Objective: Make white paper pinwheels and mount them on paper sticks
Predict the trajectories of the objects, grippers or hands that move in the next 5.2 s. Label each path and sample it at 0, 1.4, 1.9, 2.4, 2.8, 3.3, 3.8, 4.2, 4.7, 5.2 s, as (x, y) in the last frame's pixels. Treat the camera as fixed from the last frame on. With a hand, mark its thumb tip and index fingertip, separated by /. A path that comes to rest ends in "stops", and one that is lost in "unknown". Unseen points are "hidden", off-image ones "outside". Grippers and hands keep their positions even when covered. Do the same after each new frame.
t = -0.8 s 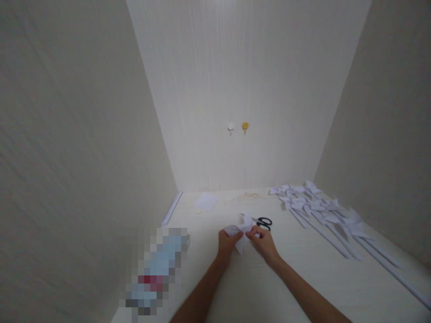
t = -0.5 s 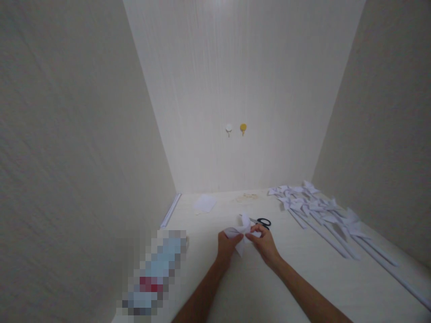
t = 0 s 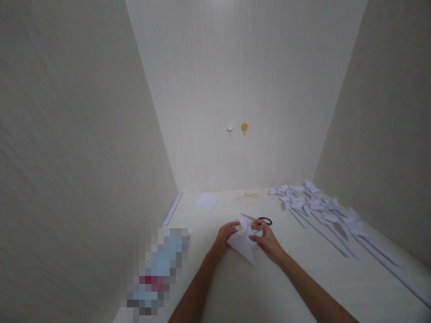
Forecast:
white paper pinwheel: (244, 236) (237, 231) (241, 229) (242, 230) (243, 229) (244, 229) (244, 229) (244, 231) (245, 231) (246, 240)
left hand: (237, 229)/(241, 225) (235, 227)/(223, 217) (241, 230)/(229, 218) (243, 232)/(233, 220) (243, 232)/(234, 221) (244, 232)/(235, 221) (244, 233)/(235, 221) (244, 234)/(237, 222) (244, 233)/(237, 221) (245, 242)/(240, 227)
right hand: (250, 237)/(254, 224) (248, 248)/(239, 241) (245, 233)/(246, 237) (245, 232)/(252, 238) (246, 230)/(251, 239) (246, 230)/(251, 239) (246, 231)/(251, 239) (248, 232)/(257, 220) (249, 233)/(256, 221) (248, 240)/(251, 223)

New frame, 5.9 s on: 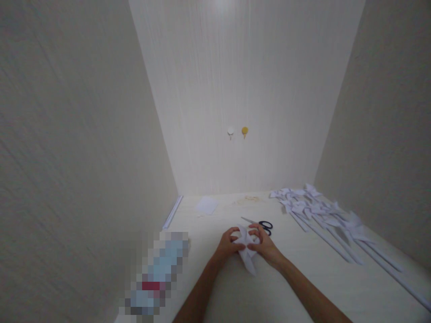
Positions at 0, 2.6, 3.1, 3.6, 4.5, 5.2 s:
white paper pinwheel: (247, 245) hidden hidden (219, 240) (239, 237) (242, 237)

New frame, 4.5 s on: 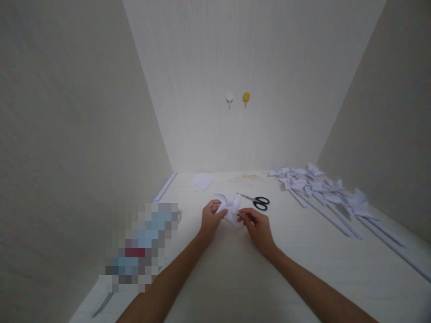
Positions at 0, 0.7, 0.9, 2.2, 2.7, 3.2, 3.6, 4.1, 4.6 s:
left hand: (229, 211)/(222, 205) (231, 212)/(225, 206) stops

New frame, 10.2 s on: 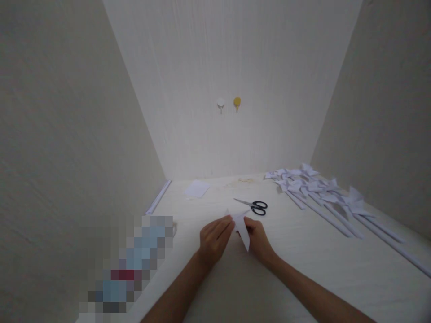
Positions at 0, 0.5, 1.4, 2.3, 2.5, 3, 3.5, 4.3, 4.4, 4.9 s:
white paper pinwheel: (240, 225) (240, 225) (236, 217) stops
left hand: (231, 230)/(237, 224) (231, 230)/(235, 227) (232, 223)/(235, 220) (231, 221)/(231, 216) stops
right hand: (238, 228)/(231, 229) (238, 227)/(231, 228) (240, 223)/(239, 229) (237, 223)/(239, 230) (237, 225)/(239, 233) (237, 224)/(239, 233) (239, 219)/(242, 229) stops

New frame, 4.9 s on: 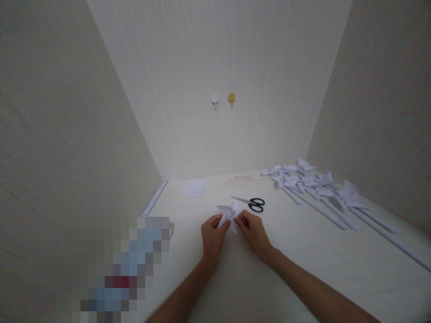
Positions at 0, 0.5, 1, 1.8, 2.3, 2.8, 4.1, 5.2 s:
right hand: (237, 219)/(239, 226) (235, 220)/(238, 228) (238, 217)/(240, 225) (237, 218)/(238, 225) (234, 223)/(236, 229) (234, 221)/(234, 229) (232, 226)/(229, 223) (232, 225)/(234, 224)

